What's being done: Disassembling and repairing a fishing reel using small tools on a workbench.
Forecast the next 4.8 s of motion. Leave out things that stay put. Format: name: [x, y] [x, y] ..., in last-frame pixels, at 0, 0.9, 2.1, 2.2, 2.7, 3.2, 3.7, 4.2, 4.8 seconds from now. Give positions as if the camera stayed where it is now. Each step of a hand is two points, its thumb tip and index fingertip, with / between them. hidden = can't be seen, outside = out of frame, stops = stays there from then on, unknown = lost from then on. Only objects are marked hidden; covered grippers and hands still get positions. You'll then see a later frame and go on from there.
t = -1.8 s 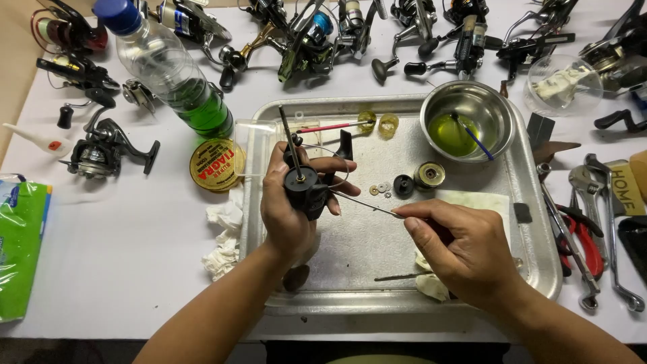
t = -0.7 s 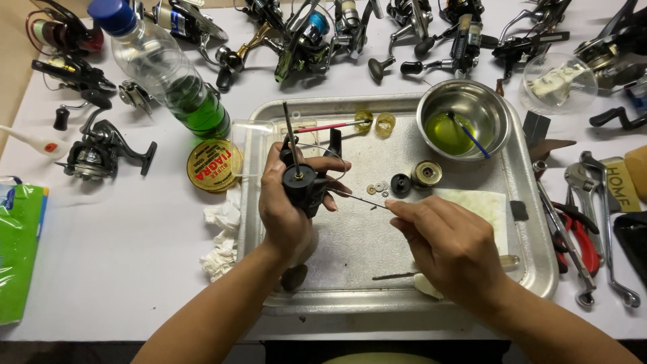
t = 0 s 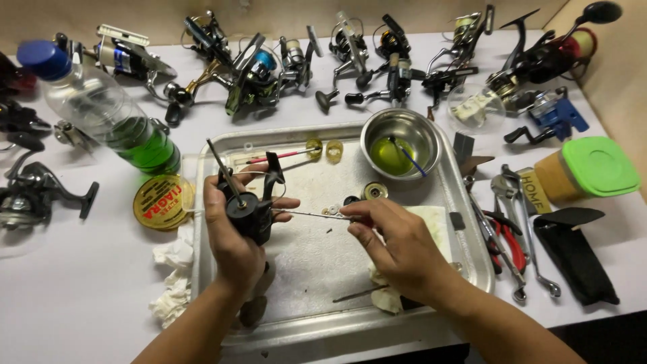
red-handled screwdriver: [342, 217] [335, 228] [335, 238] [336, 237] [340, 232] [338, 232] [344, 232] stops
left hand: [214, 192]/[248, 176] [221, 187]/[241, 185] [228, 192]/[267, 172] [226, 192]/[267, 170] [230, 194]/[266, 177] [229, 194]/[266, 176] [232, 198]/[271, 175] stops
right hand: [351, 228]/[343, 210] [346, 241]/[346, 225] [343, 247]/[347, 242] [337, 255]/[349, 231] [349, 236]/[359, 235] [343, 243]/[347, 230] [348, 240]/[353, 230] [347, 238]/[355, 231] [342, 236]/[362, 241]

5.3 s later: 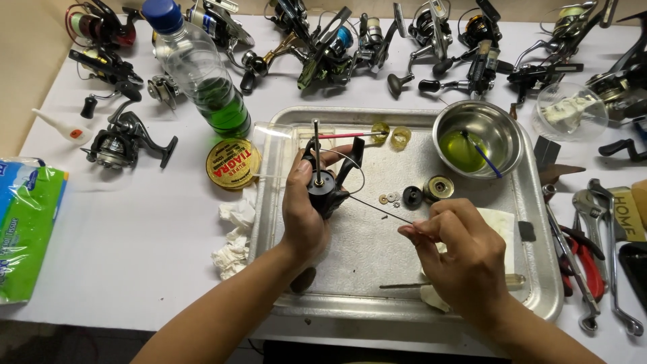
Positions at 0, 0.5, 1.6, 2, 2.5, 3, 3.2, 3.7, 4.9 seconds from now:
black spinning reel body: [326, 192] [327, 191] [321, 186] [326, 186] [328, 188] [330, 187] [331, 189] [331, 188] [334, 181]
red-handled screwdriver: [408, 222] [410, 221] [384, 273] stops
black reel side cover: hidden hidden [328, 196] [333, 196] [335, 198] [338, 199] [339, 199] [339, 199] [342, 192]
left hand: [305, 166]/[342, 152] [307, 166]/[343, 153] [302, 154]/[324, 166] [308, 147]/[333, 166] [311, 148]/[331, 170] [309, 145]/[337, 172] [311, 147]/[339, 173] [311, 145]/[337, 170] [302, 147]/[346, 161]
right hand: [404, 228]/[428, 235] [409, 229]/[421, 217] [384, 270]/[389, 261] [368, 210]/[365, 196] [353, 194]/[351, 193] [353, 198]/[351, 197] [355, 199]/[354, 195] [358, 195]/[352, 192] [342, 216]/[350, 169]

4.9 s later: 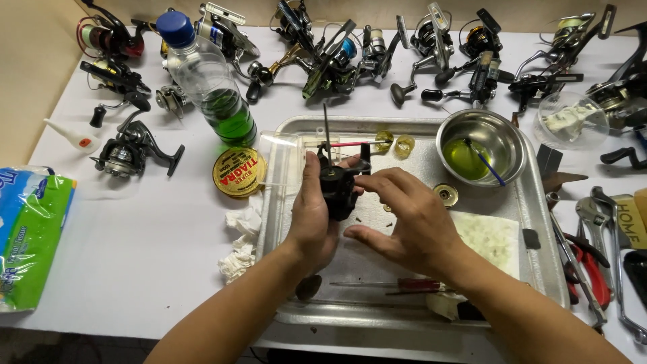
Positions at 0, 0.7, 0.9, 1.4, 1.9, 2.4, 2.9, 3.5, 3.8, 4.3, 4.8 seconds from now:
black spinning reel body: [339, 189] [336, 188] [334, 186] [332, 183] [309, 169] [344, 188] [352, 193] stops
black reel side cover: [347, 200] [372, 261] [372, 261] [372, 261] [355, 255] [340, 237] stops
left hand: [307, 156]/[350, 170] [301, 152]/[337, 174] [301, 155]/[337, 175] [292, 154]/[341, 166] [271, 137]/[307, 151] [318, 157]/[351, 178] [333, 161]/[356, 178] [333, 163]/[358, 182] [333, 159]/[362, 191] [332, 159]/[359, 183] [332, 167]/[355, 181]
right hand: [347, 224]/[355, 178] [366, 205]/[366, 191] [366, 206]/[369, 193] [382, 200]/[377, 199] [355, 256]/[351, 242] [361, 210]/[365, 191] [365, 210]/[368, 195] [365, 209]/[366, 194] [368, 200]/[364, 197] stops

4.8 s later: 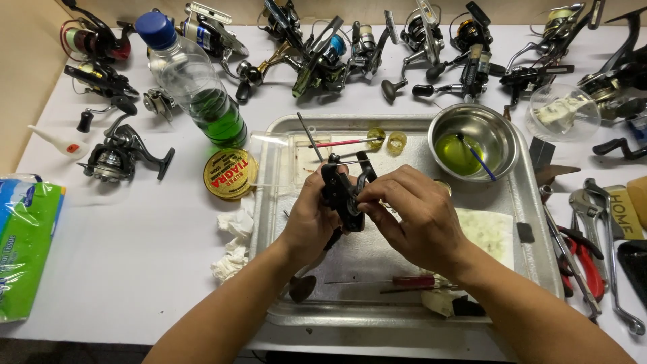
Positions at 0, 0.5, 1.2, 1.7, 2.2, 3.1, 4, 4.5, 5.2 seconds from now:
black spinning reel body: [342, 195] [337, 192] [338, 191] [332, 187] [333, 188] [345, 197] [341, 193] [337, 191] [364, 198]
small wire ring spring: hidden hidden hidden [362, 191] [368, 226] stops
left hand: [323, 167]/[347, 180] [318, 166]/[341, 175] [324, 166]/[345, 162] [315, 162]/[341, 153] [312, 161]/[339, 156] [330, 171]/[355, 165] [326, 165]/[354, 163] [319, 162]/[352, 163] [312, 191]/[376, 166]
right hand: [362, 199]/[360, 199] [360, 204]/[359, 189] [356, 209]/[357, 190] [360, 206]/[369, 187] [366, 197]/[364, 189] [357, 204]/[359, 202] [368, 188]/[363, 190] [395, 177]/[375, 183] [613, 201]/[616, 203]

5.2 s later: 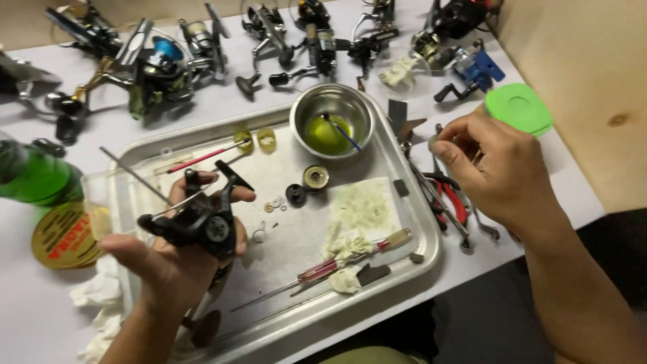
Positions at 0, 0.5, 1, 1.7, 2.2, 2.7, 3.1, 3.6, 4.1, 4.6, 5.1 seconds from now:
black spinning reel body: [202, 224] [208, 233] [192, 234] [192, 244] [200, 244] [213, 246] [215, 246] [203, 248] [208, 234] [209, 232] [190, 220]
black-handled pliers: [441, 184] [442, 185] [443, 168] [317, 272] [285, 268] [292, 267] [294, 267] [290, 269] [285, 263] [285, 261] [294, 256]
left hand: [109, 249]/[216, 180] [150, 235]/[215, 185] [124, 232]/[212, 185] [143, 256]/[223, 195] [185, 281]/[237, 198] [219, 279]/[245, 202] [224, 281]/[248, 203] [184, 273]/[256, 214] [206, 252]/[235, 243] [203, 245]/[225, 248] [151, 221]/[225, 235]
right hand: [437, 144]/[443, 144] [436, 182]/[435, 171] [447, 159]/[452, 163] [336, 280]/[299, 276] [294, 266]/[308, 275] [296, 267]/[311, 275] [296, 265]/[315, 272] [290, 268]/[312, 276] [289, 262]/[303, 275] [289, 262]/[303, 277] [300, 256]/[313, 271]

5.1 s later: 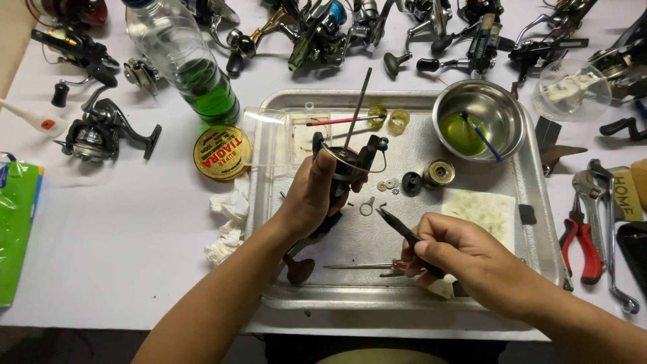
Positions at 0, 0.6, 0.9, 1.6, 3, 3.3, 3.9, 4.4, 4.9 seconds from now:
black spinning reel body: [344, 170] [356, 184] [359, 183] [337, 158] [324, 167] [334, 181] [343, 188] [345, 190] [351, 195]
black-handled pliers: [411, 239] [393, 235] [396, 235] [405, 234] [437, 213] [533, 225] [586, 235] [581, 230] [580, 232]
left hand: [327, 159]/[358, 195] [349, 179]/[346, 204] [363, 188]/[348, 204] [337, 147]/[346, 183] [303, 124]/[350, 174] [315, 136]/[363, 194] [327, 146]/[375, 205] [330, 154]/[367, 207] [363, 193]/[381, 216]
right hand: [417, 241]/[425, 260] [397, 236]/[413, 250] [398, 234]/[416, 254] [412, 242]/[429, 261] [438, 230]/[452, 228] [532, 237]/[544, 236] [582, 244]/[595, 254] [578, 243]/[591, 244] [580, 250]/[593, 240]

